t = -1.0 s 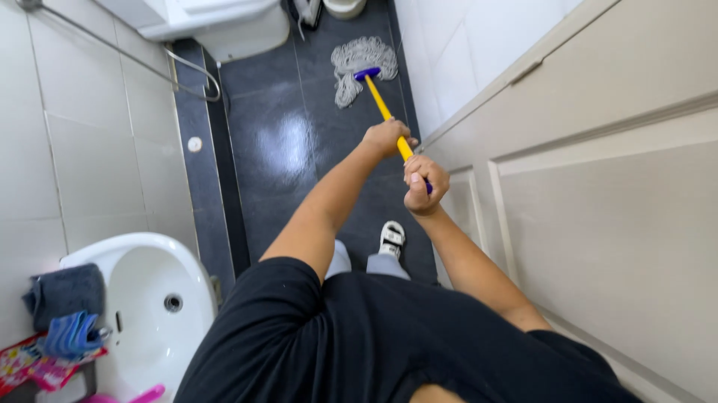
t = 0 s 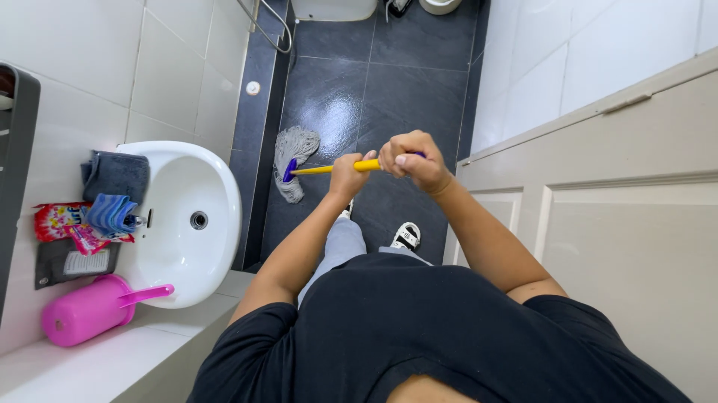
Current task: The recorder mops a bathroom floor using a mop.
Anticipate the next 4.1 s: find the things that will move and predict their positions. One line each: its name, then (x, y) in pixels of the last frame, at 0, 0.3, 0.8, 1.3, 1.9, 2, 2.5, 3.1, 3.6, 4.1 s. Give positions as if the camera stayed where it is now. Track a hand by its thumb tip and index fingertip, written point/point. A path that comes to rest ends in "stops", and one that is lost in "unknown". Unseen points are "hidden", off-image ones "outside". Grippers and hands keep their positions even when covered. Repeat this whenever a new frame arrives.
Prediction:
string mop with yellow handle: (316, 170) (341, 153) (474, 92) (497, 31) (406, 80) (387, 101) (326, 177) (306, 40) outside (308, 13)
left hand: (377, 153)/(366, 167) (398, 142)/(389, 159) (519, 154)/(497, 155) (516, 102)/(496, 99) (443, 70)/(440, 73) (423, 80)/(418, 87) (364, 128)/(359, 146) (372, 10)/(365, 34) outside outside
right hand: (400, 161)/(406, 170) (437, 154)/(442, 169) (556, 168)/(548, 177) (540, 87)/(534, 98) (496, 25)/(503, 38) (472, 40)/(479, 53) (396, 87)/(405, 93) outside outside outside

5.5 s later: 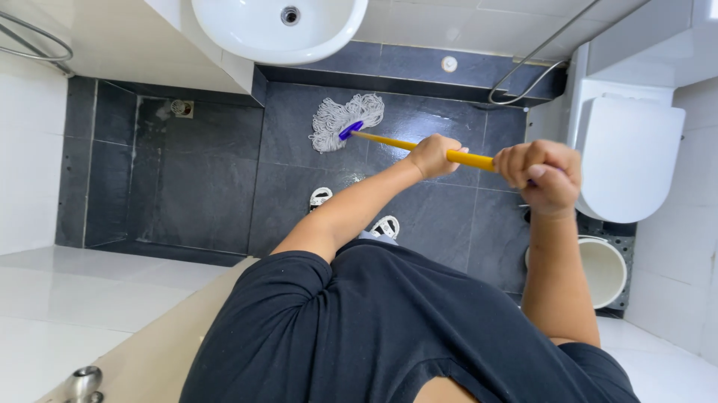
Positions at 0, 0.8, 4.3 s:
string mop with yellow handle: (384, 140) (229, 103) (184, 54)
left hand: (466, 151)/(453, 159) (295, 115)/(285, 127) unknown
right hand: (533, 171)/(536, 180) (258, 150)/(272, 151) outside

